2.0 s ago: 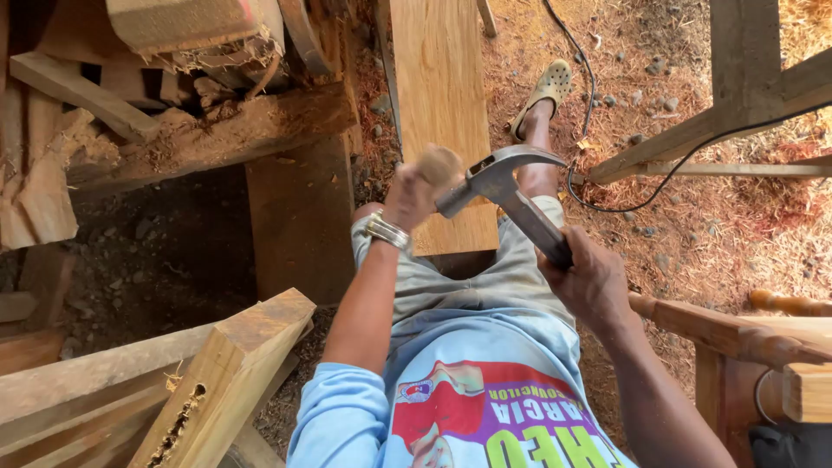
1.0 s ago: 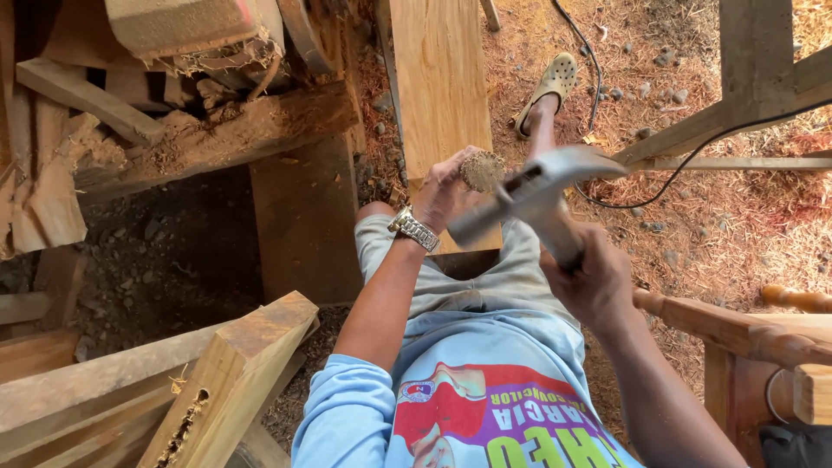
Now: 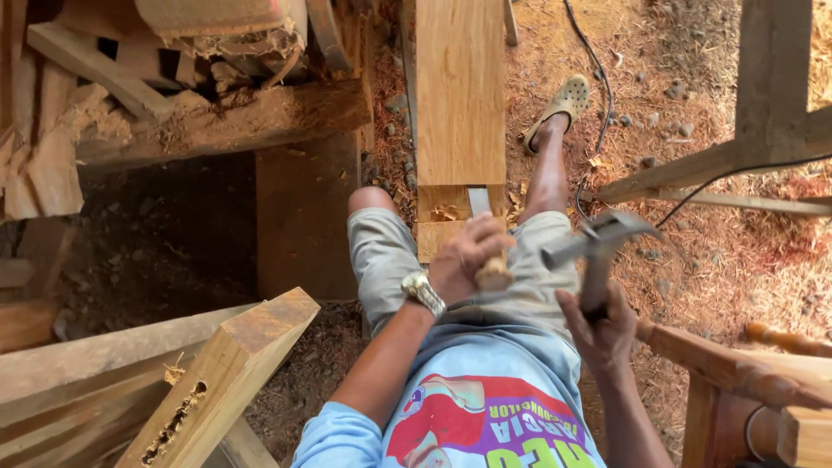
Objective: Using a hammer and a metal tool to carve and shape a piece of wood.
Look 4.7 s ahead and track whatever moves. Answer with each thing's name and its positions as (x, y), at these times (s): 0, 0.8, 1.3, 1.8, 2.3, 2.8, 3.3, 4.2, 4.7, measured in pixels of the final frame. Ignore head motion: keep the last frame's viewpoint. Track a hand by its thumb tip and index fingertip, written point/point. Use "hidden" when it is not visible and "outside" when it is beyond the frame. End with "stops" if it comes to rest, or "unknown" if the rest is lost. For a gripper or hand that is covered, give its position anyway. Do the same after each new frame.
steel claw hammer: (597, 266) (643, 289) (657, 251) (662, 243) (641, 244) (632, 242) (629, 236) (623, 241) (639, 240)
wooden-handled chisel: (487, 242) (539, 214) (545, 194) (555, 193) (552, 191) (542, 192) (545, 191) (540, 191) (537, 191)
left hand: (507, 276)/(511, 245) (581, 226)/(586, 208) (586, 197)/(586, 181) (593, 195)/(603, 174) (584, 186)/(601, 166) (577, 187)/(586, 172) (580, 182)/(589, 171) (575, 191)/(581, 174) (570, 186)/(575, 175)
right hand: (563, 296)/(586, 303) (608, 287)/(610, 284) (622, 256)/(631, 246) (627, 248)/(638, 240) (611, 252)/(618, 243) (611, 257)/(618, 249) (599, 257)/(612, 248) (599, 258)/(604, 256) (610, 253)/(617, 247)

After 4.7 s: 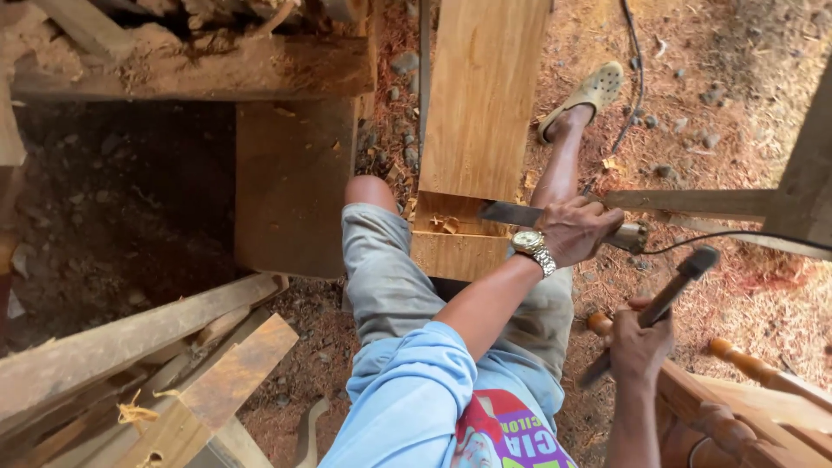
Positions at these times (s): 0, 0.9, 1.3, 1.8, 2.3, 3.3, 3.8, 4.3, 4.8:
steel claw hammer: (658, 307) (644, 306) (663, 312) (630, 299) (652, 306) (641, 301) (625, 301) (651, 319) (633, 309)
wooden-handled chisel: (564, 224) (557, 224) (557, 223) (552, 221) (554, 221) (554, 218) (537, 219) (548, 224) (546, 222)
left hand: (602, 228)/(612, 219) (594, 229)/(604, 220) (597, 229)/(604, 219) (586, 235)/(600, 218) (586, 231)/(599, 217) (589, 230)/(602, 214) (571, 226)/(582, 216) (585, 237)/(597, 225) (583, 230)/(596, 218)
right hand: (623, 311)/(632, 305) (619, 315)/(627, 309) (627, 314)/(634, 306) (607, 309)/(617, 308) (615, 308)/(626, 304) (603, 307)/(614, 300) (599, 309)/(608, 304) (611, 314)/(624, 315) (596, 310)/(605, 308)

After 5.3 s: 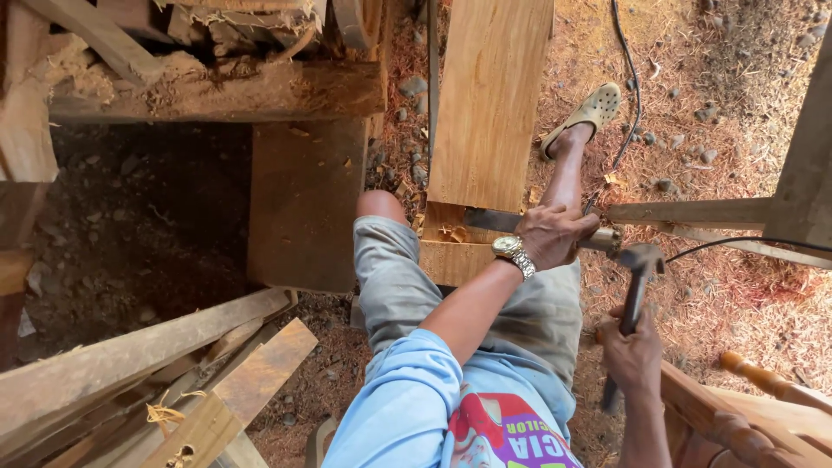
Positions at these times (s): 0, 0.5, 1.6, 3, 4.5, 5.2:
steel claw hammer: (632, 312) (635, 320) (595, 311) (600, 329) (556, 270) (617, 292)
wooden-handled chisel: (543, 229) (546, 230) (526, 227) (486, 209) (509, 222) (473, 210)
left hand: (578, 239)/(592, 224) (584, 246)/(594, 231) (561, 240)/(568, 230) (526, 223)/(511, 200) (538, 247)/(538, 223) (510, 220)/(503, 208)
right hand: (609, 320)/(615, 317) (602, 319)/(613, 317) (569, 318)/(579, 317) (569, 335)/(580, 333) (562, 317)/(585, 311) (582, 320)/(608, 316)

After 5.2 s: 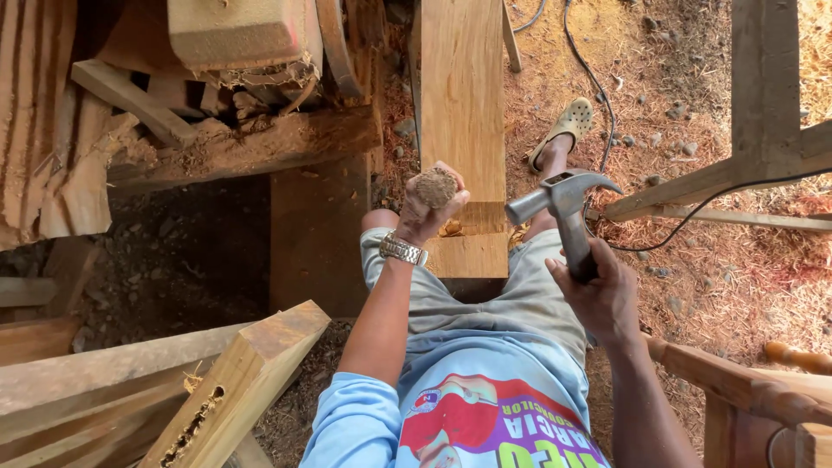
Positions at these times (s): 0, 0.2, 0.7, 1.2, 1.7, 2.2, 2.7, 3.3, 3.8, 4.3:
steel claw hammer: (571, 231) (561, 234) (550, 239) (491, 242) (569, 268) (594, 305) (618, 313) (597, 286) stops
wooden-handled chisel: (435, 192) (440, 198) (450, 208) (453, 210) (453, 201) (506, 267) (512, 227) (518, 217) (514, 220) (511, 221)
left hand: (466, 192)/(460, 186) (471, 198)/(465, 194) (479, 210)/(471, 201) (482, 223)/(478, 210) (476, 213)/(475, 198) (531, 288)/(533, 263) (568, 238)/(561, 223) (564, 221)/(559, 208) (559, 223)/(557, 208) (555, 225)/(551, 212)
right hand: (550, 263)/(571, 255) (544, 267)/(570, 262) (534, 272)/(558, 259) (507, 276)/(524, 262) (547, 291)/(563, 283) (569, 322)/(580, 318) (588, 320)/(596, 315) (569, 292)/(573, 290) (569, 291)/(575, 286) (572, 297)/(578, 291)

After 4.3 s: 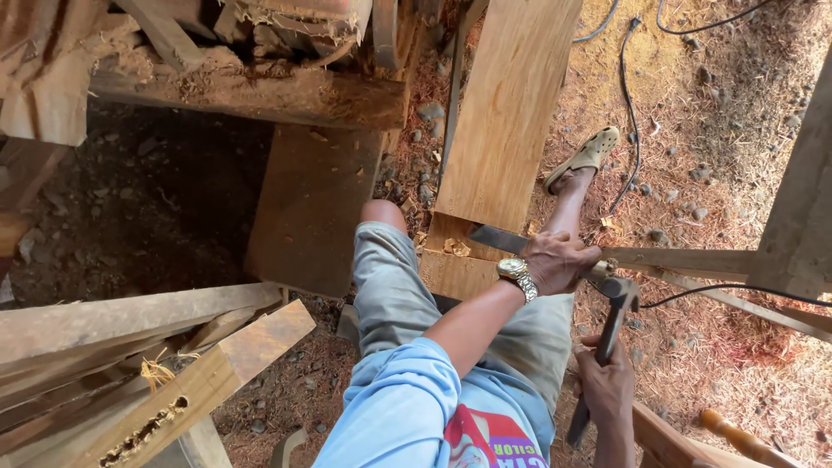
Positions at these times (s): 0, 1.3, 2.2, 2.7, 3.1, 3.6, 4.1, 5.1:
steel claw hammer: (607, 341) (589, 338) (620, 361) (649, 388) (647, 381) (616, 346) (653, 356) (622, 347)
wooden-handled chisel: (542, 254) (528, 246) (476, 274) (569, 286) (559, 274) (547, 269) (555, 268) (553, 272)
left hand: (586, 273)/(588, 259) (568, 265)/(571, 256) (517, 286)/(542, 261) (625, 318)/(627, 302) (615, 290)/(611, 277) (601, 276)/(599, 270) stops
right hand: (578, 349)/(586, 344) (562, 347)/(569, 344) (588, 360)/(596, 357) (618, 377)/(624, 379) (614, 370)/(622, 373) (588, 350)/(597, 345) (620, 349)/(628, 344) (595, 350)/(601, 349)

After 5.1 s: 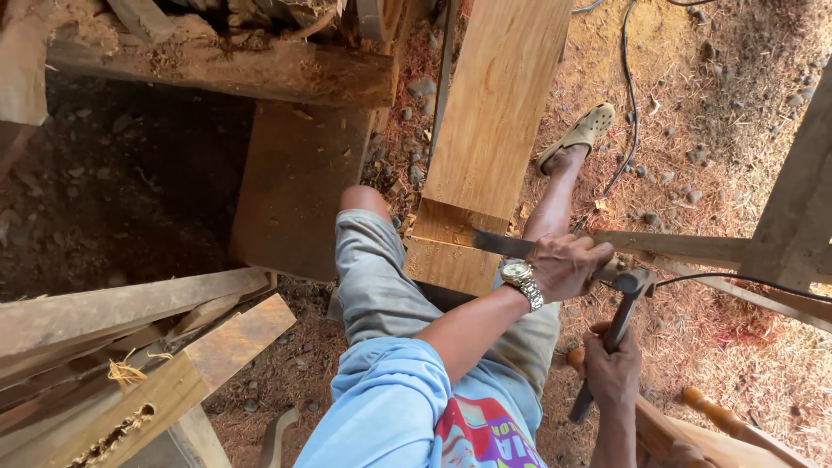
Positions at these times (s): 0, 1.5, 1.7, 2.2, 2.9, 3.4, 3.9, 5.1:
steel claw hammer: (615, 333) (603, 327) (626, 335) (596, 327) (601, 329) (618, 335) (585, 335) (597, 329)
wooden-handled chisel: (549, 256) (545, 252) (545, 253) (537, 249) (533, 253) (537, 250) (512, 247) (532, 252)
left hand: (604, 260)/(599, 256) (594, 262)/(597, 254) (593, 259)/(596, 250) (595, 259)/(592, 251) (577, 268)/(583, 256) (579, 271)/(585, 255) (553, 261)/(566, 242) (577, 265)/(582, 258)
right hand: (588, 335)/(593, 334) (578, 332)/(584, 327) (595, 332)/(602, 325) (572, 331)/(578, 327) (577, 337)/(584, 333) (584, 330)/(594, 326) (562, 339)/(568, 333) (575, 337)/(581, 335)

